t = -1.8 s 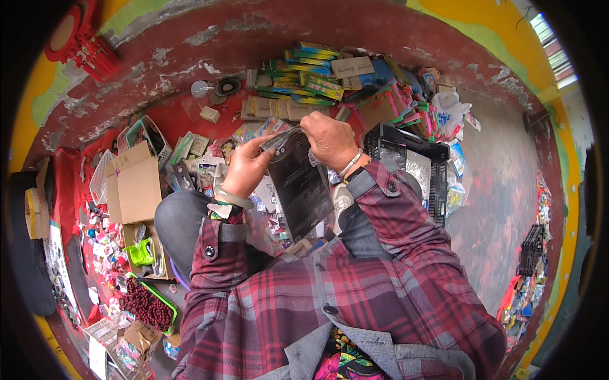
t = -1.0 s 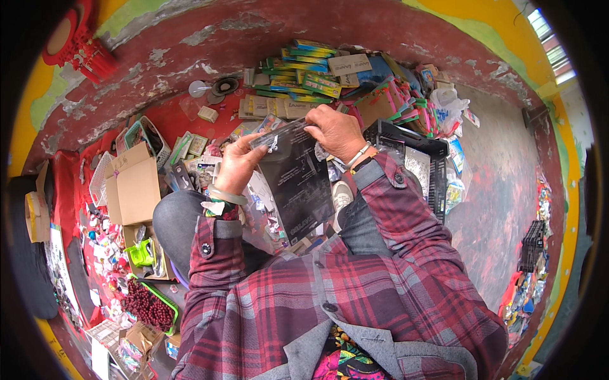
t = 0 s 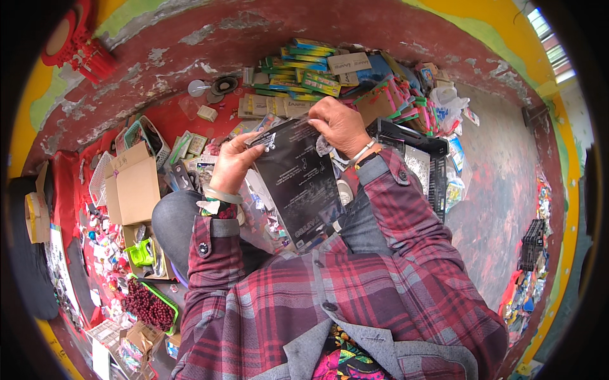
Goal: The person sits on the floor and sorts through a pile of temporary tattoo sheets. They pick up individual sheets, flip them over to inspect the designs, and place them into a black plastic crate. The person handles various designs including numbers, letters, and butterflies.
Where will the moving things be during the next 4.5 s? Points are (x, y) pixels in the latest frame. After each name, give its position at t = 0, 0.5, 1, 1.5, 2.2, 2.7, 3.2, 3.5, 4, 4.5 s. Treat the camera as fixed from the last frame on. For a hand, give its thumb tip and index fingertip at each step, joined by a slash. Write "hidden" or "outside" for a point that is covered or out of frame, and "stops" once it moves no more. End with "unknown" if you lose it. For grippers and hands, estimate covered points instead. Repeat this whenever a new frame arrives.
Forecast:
black tattoo card with white sheet: (298, 182) (298, 179) (298, 179) (297, 177) (288, 185) (286, 184) (291, 158) (299, 134) (308, 116) (357, 108)
clear plastic sleeve: (299, 186) (299, 183) (299, 183) (298, 181) (288, 188) (287, 188) (291, 167) (288, 140) (276, 123) (253, 133)
grey wiping cloth: (326, 148) (331, 155) (333, 146) (331, 146) (331, 170) (348, 158) (363, 148) (371, 142) (381, 133) (409, 132)
left hand: (262, 147)/(263, 131) (268, 152)/(269, 138) (257, 147)/(261, 132) (261, 152)/(263, 136) (265, 151)/(266, 148) (270, 146)/(269, 148) (282, 162)/(282, 150) (241, 138)/(227, 120) (216, 132)/(223, 132) (219, 154)/(219, 157)
right hand: (311, 122)/(313, 116) (317, 119)/(317, 116) (320, 116)/(321, 109) (324, 113)/(325, 110) (313, 142)/(313, 139) (302, 161)/(295, 156) (307, 153)/(304, 149) (359, 114)/(355, 113) (375, 104)/(374, 106) (409, 109)/(409, 112)

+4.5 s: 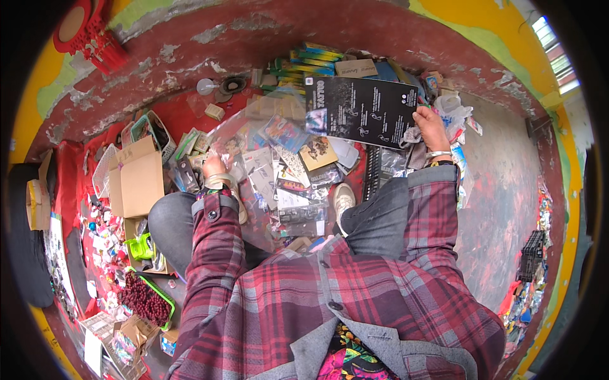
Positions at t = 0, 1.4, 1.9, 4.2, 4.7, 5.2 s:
black tattoo card with white sheet: (362, 111) (247, 93) (271, 101) (290, 115) (295, 120) (302, 117)
grey wiping cloth: (412, 136) (368, 75) (259, 120) (351, 133) (359, 132) (307, 113)
left hand: (224, 153)/(224, 155) (187, 92)/(211, 70) (212, 101)/(246, 81) (266, 119)/(274, 104) (264, 111)/(273, 101) (270, 126)/(281, 100)
right hand: (412, 114)/(412, 116) (398, 57)/(392, 47) (263, 124)/(257, 96) (333, 108)/(334, 106) (343, 103)/(340, 100) (265, 132)/(253, 113)

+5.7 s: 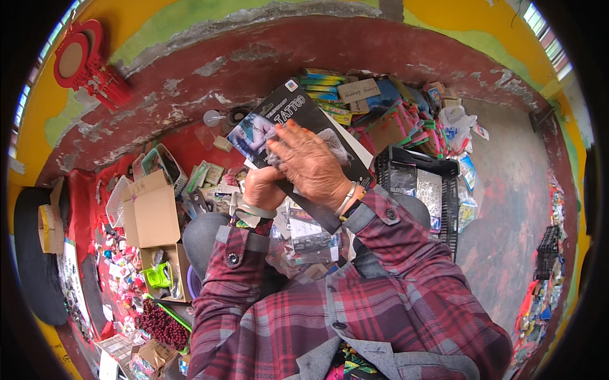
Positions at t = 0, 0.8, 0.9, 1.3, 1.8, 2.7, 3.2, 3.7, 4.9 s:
black tattoo card with white sheet: (303, 150) (313, 179) (315, 184) (310, 173) (298, 154) (257, 144) (260, 141) (253, 144) (289, 139)
grey wiping cloth: (328, 145) (306, 124) (294, 131) (311, 111) (323, 157) (344, 185) (347, 180) (343, 188) (282, 172)
left hand: (281, 172)/(286, 138) (299, 182)/(309, 152) (306, 186)/(315, 157) (300, 184)/(312, 151) (241, 143)/(266, 134) (182, 149)/(206, 126) (192, 144)/(207, 127) (195, 149)/(210, 128) (255, 150)/(280, 136)
right hand: (288, 158)/(280, 134) (314, 125)/(316, 100) (298, 140)/(296, 114) (314, 125)/(308, 105) (284, 168)/(267, 149) (328, 147)/(324, 162) (327, 150)/(334, 163) (323, 157)/(327, 166) (279, 169)/(274, 141)

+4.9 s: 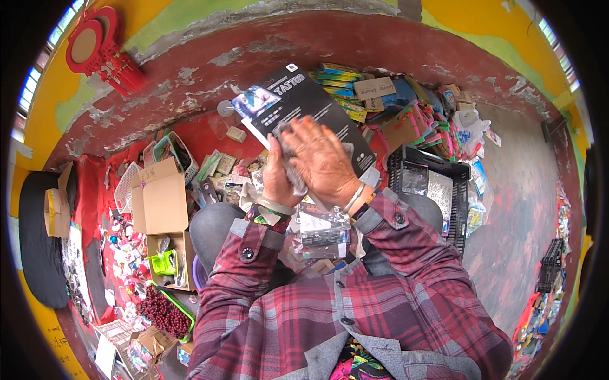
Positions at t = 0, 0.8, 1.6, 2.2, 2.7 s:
black tattoo card with white sheet: (304, 131) (308, 106) (303, 131) (301, 139) (301, 139)
grey wiping cloth: (297, 163) (336, 154) (383, 170) (377, 174) (375, 174)
left hand: (270, 141)/(295, 128) (268, 142)/(292, 138) (284, 141)/(290, 131) (286, 142)/(294, 131) (289, 146)/(295, 132)
right hand: (293, 161)/(290, 133) (304, 187)/(298, 184) (368, 140)/(366, 138) (364, 147)/(364, 145) (362, 147)/(363, 147)

